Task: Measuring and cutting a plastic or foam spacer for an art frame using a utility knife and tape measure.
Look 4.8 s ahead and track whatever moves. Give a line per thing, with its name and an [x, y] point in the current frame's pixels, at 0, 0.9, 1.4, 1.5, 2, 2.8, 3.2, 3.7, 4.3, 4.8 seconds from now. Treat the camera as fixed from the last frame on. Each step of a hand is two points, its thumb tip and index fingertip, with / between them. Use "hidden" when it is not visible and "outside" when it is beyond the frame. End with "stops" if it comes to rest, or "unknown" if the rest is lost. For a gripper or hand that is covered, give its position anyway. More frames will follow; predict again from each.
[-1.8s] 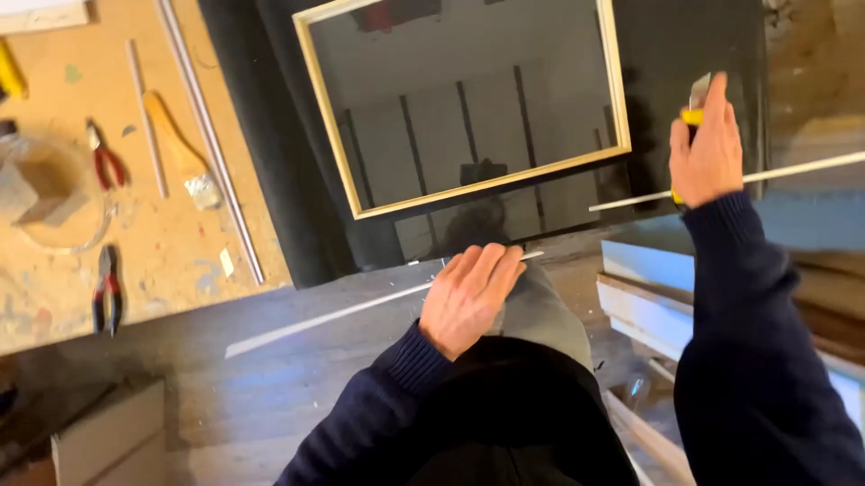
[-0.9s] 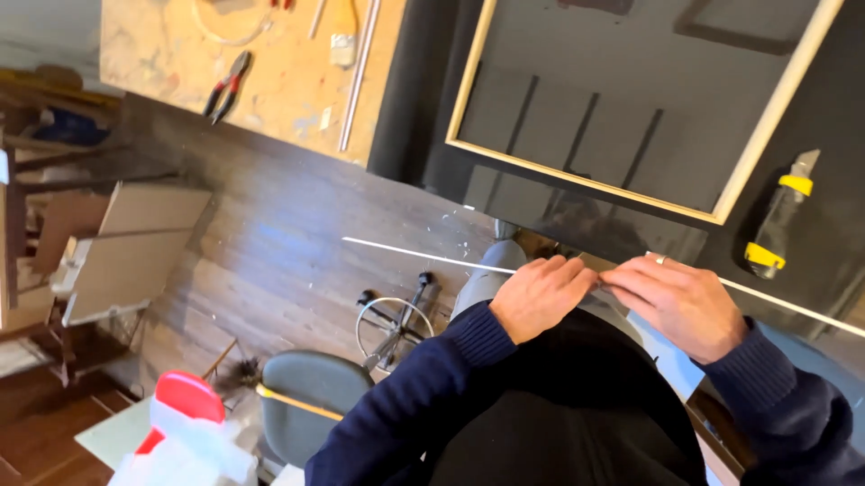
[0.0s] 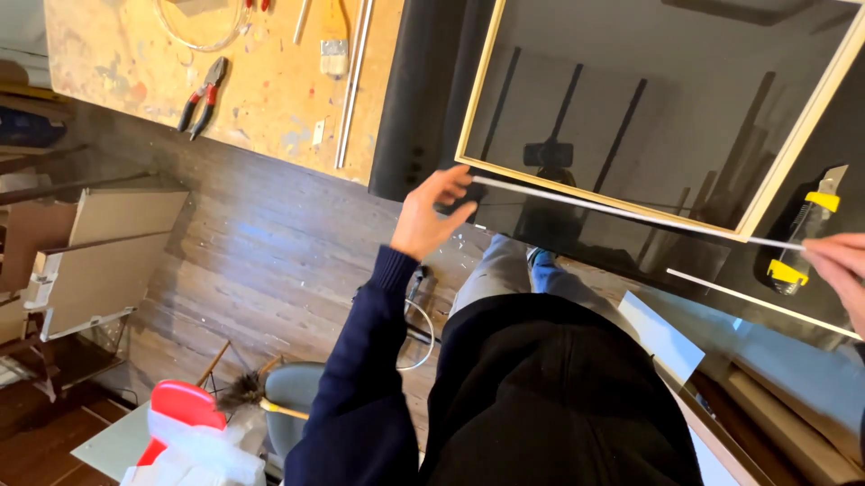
long white spacer strip: [635, 216] [636, 190] [624, 169] [625, 169] [632, 171] [624, 183] [619, 181] [593, 186] [591, 186] [599, 173]
left hand: [471, 206]/[465, 168] [490, 157]/[491, 151] [480, 149]/[480, 143] [480, 150]/[481, 144] [487, 146]/[487, 141] [480, 152]/[482, 144] [476, 152]/[477, 143] [464, 155]/[464, 148] [461, 156]/[462, 146] [470, 146]/[469, 137]
right hand: [816, 261]/[809, 248] [784, 224]/[788, 218] [765, 205]/[776, 181] [763, 208]/[776, 187] [765, 211]/[776, 199] [758, 231]/[771, 222] [668, 205]/[677, 196] [543, 182]/[549, 168] [500, 176]/[501, 159] [684, 213]/[698, 198]

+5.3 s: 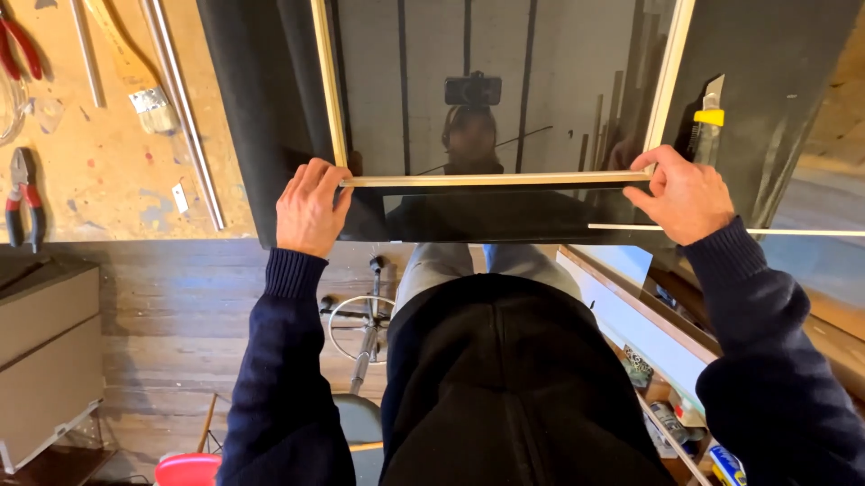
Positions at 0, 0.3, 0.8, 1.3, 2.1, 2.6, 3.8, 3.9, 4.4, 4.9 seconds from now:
yellow and black utility knife: [704, 139] [704, 139] [704, 139] [704, 139] [704, 139] [704, 139] [704, 139] [704, 139] [704, 139] [753, 145]
long white spacer strip: [496, 178] [496, 178] [498, 178] [491, 169] [488, 162] [488, 161] [533, 184] [534, 196] [522, 167] [524, 166]
left hand: [350, 187]/[344, 180] [356, 191]/[349, 185] [352, 182]/[344, 176] [343, 174]/[336, 169] [344, 170]/[337, 165] [347, 172]/[339, 166] [430, 185]/[435, 170] [426, 204]/[438, 182] [436, 182]/[444, 162] [437, 177]/[442, 163]
right hand: [629, 193]/[642, 171] [634, 174]/[636, 168] [657, 159]/[669, 158] [639, 159]/[655, 139] [631, 160]/[635, 155] [631, 164]/[634, 158] [696, 202]/[705, 197] [690, 203]/[701, 196] [736, 160]/[745, 154] [725, 153]/[759, 127]

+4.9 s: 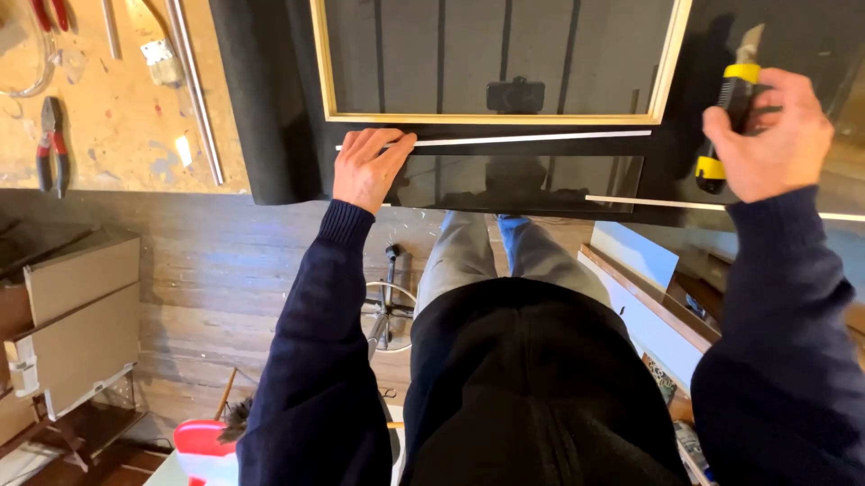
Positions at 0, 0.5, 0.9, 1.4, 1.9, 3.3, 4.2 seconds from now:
yellow and black utility knife: [730, 111] [691, 232] [470, 286] [399, 251] [391, 243] [399, 234] [544, 202]
long white spacer strip: [495, 139] [495, 137] [533, 136] [537, 129] stops
small white spacer scrap: hidden hidden [367, 218] [386, 199] [395, 199] hidden [403, 196]
left hand: [406, 151]/[410, 136] [403, 154]/[405, 137] [384, 164]/[384, 146] [377, 220]/[381, 202] [400, 211]/[387, 201] [401, 206]/[397, 192] [402, 201]/[398, 183]
right hand: [718, 124]/[757, 94] [706, 205]/[708, 169] [480, 279]/[481, 237] [428, 249]/[430, 215] [426, 243]/[429, 207] [433, 237]/[431, 203] [576, 202]/[600, 184]

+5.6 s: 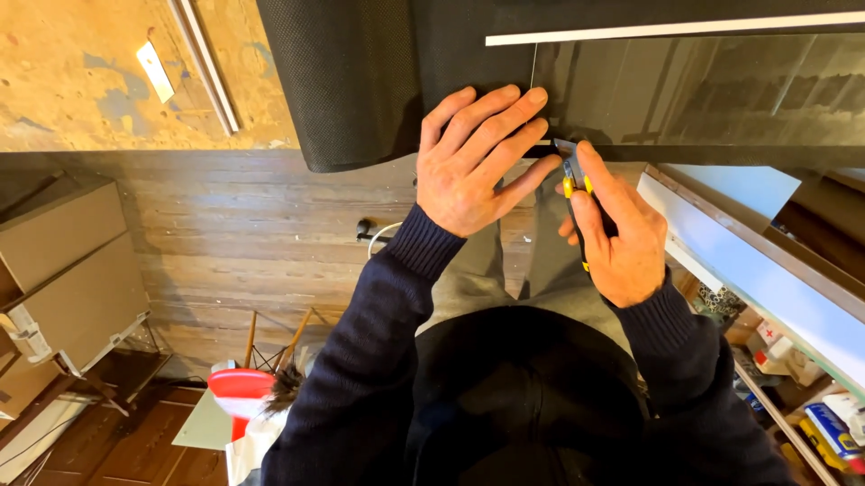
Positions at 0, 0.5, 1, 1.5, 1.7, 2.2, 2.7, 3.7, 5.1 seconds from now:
left hand: [551, 152]/[538, 120] [550, 150]/[538, 122] [548, 153]/[538, 123] [538, 147]/[539, 133] [523, 166]/[537, 138] [524, 165]/[541, 138] [523, 163]/[541, 138] [522, 159]/[539, 137] [511, 174]/[531, 148]
right hand: [578, 195]/[581, 145] [575, 195]/[576, 148] [580, 198]/[576, 153] [579, 197]/[575, 155] [583, 198]/[585, 148] [575, 198]/[579, 143] [572, 196]/[574, 146] [569, 198]/[577, 146] [551, 207]/[561, 159]

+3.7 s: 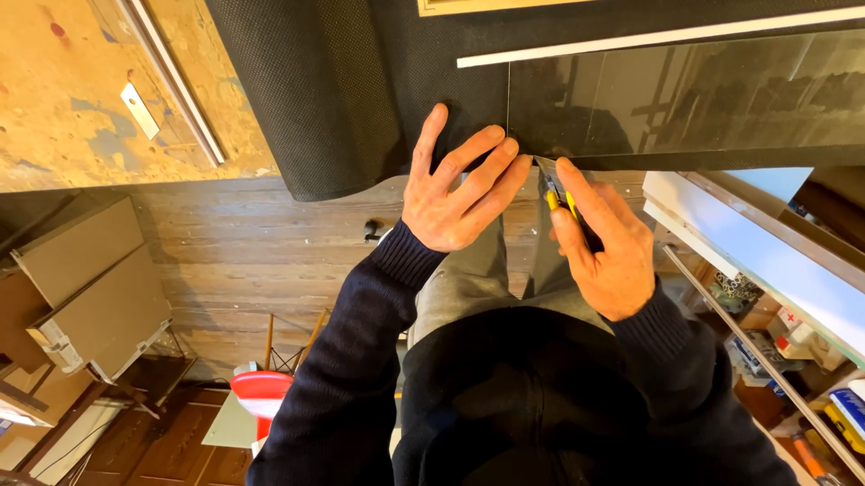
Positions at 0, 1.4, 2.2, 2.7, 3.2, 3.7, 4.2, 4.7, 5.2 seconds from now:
yellow and black utility knife: [569, 213] [556, 221] [553, 230] [547, 231] [541, 248] [561, 269] [551, 172] [546, 164] [553, 163]
long white spacer strip: [689, 34] [689, 34] [689, 34] [689, 34] [689, 34] [689, 34] [689, 34] [677, 62] [682, 61]
small white spacer scrap: hidden [521, 163] [516, 169] [509, 173] [497, 197] [532, 205] [534, 81] [528, 77] [541, 75]
left hand: [508, 177]/[524, 157] [500, 191]/[517, 167] [486, 196]/[506, 176] [483, 197]/[497, 184] [497, 226]/[462, 187] [485, 230]/[472, 200] [512, 143]/[501, 99] [521, 139]/[502, 85] [500, 137]/[502, 82]
right hand: [558, 214]/[563, 163] [541, 222]/[548, 176] [539, 233]/[540, 186] [534, 235]/[535, 191] [535, 254]/[531, 208] [571, 264]/[571, 209] [564, 146]/[565, 92] [558, 139]/[559, 89] [568, 139]/[569, 88]

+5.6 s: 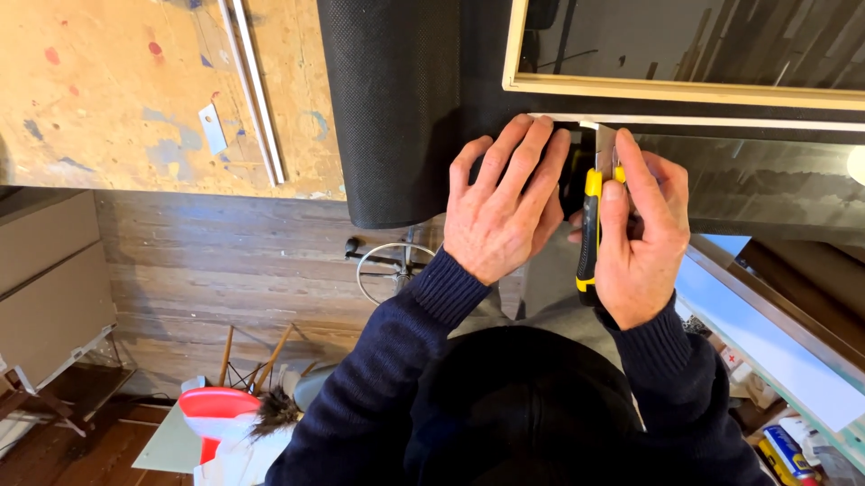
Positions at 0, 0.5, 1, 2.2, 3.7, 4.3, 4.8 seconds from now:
yellow and black utility knife: [595, 208] [586, 202] [584, 200] [591, 200] [630, 192] [609, 211] [641, 159]
left hand: [546, 184]/[560, 130] [553, 186]/[561, 120] [558, 188]/[560, 116] [561, 193]/[572, 121] [542, 185]/[569, 118] stops
right hand: [613, 186]/[616, 138] [604, 179]/[612, 139] [602, 177]/[609, 139] [606, 174]/[617, 136] [637, 166]/[658, 108] [564, 219]/[597, 119] [609, 132]/[619, 103]

